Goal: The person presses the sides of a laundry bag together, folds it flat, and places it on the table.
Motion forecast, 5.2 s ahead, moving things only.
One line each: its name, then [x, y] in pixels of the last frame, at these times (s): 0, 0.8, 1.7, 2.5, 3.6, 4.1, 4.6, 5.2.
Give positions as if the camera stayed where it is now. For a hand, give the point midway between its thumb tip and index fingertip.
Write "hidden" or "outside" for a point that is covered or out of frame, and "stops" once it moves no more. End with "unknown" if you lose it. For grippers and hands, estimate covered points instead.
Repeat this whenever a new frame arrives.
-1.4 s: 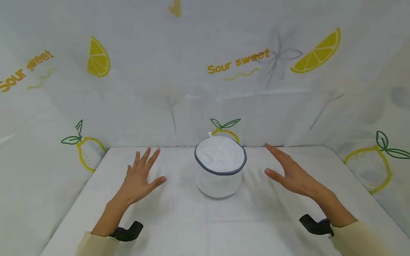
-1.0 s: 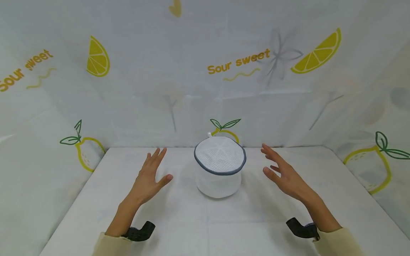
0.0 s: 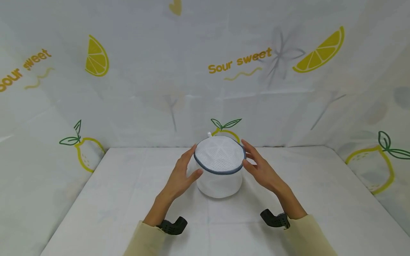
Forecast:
white mesh laundry bag with blue trim: [220, 166] [219, 166] [220, 170] [219, 173] [219, 175] stops
left hand: [204, 157] [208, 156] [212, 160] [213, 162] [216, 167] stops
right hand: [247, 152] [244, 151] [239, 160] [237, 162] [232, 166] unknown

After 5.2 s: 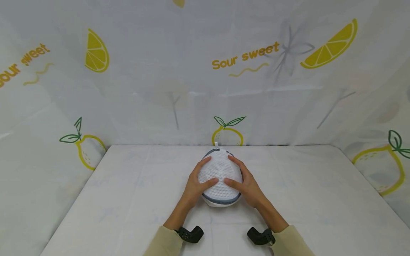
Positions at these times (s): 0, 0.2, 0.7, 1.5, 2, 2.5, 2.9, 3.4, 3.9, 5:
left hand: [219, 168] [219, 168] [219, 169] [216, 167] [211, 163] [209, 138] [216, 134] [223, 140] [226, 143] [230, 153]

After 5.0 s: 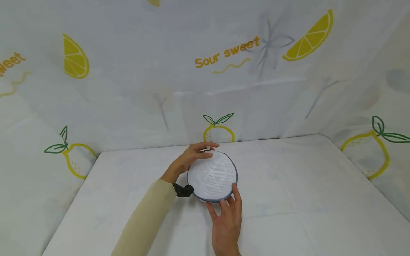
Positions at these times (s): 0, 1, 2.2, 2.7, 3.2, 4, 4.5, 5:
left hand: [220, 151] [223, 164] [225, 166] [226, 167] [224, 164] [215, 164] [207, 169] [212, 172]
right hand: [233, 191] [227, 180] [225, 177] [226, 177] [228, 176] [233, 188] [249, 176] [234, 164]

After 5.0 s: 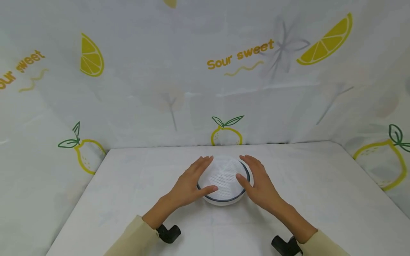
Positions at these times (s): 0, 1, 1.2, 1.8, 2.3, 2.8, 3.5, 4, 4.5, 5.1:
right hand: [243, 167] [230, 170] [230, 171] [229, 174] [227, 175] stops

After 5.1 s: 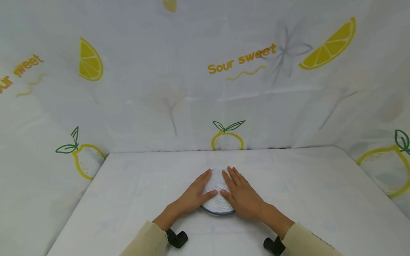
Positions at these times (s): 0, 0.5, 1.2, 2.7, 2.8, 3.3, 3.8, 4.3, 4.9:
left hand: [218, 181] [219, 172] [240, 177] [240, 183] [240, 183] [240, 182] [232, 167] [213, 168] [222, 189]
right hand: [226, 183] [222, 209] unknown

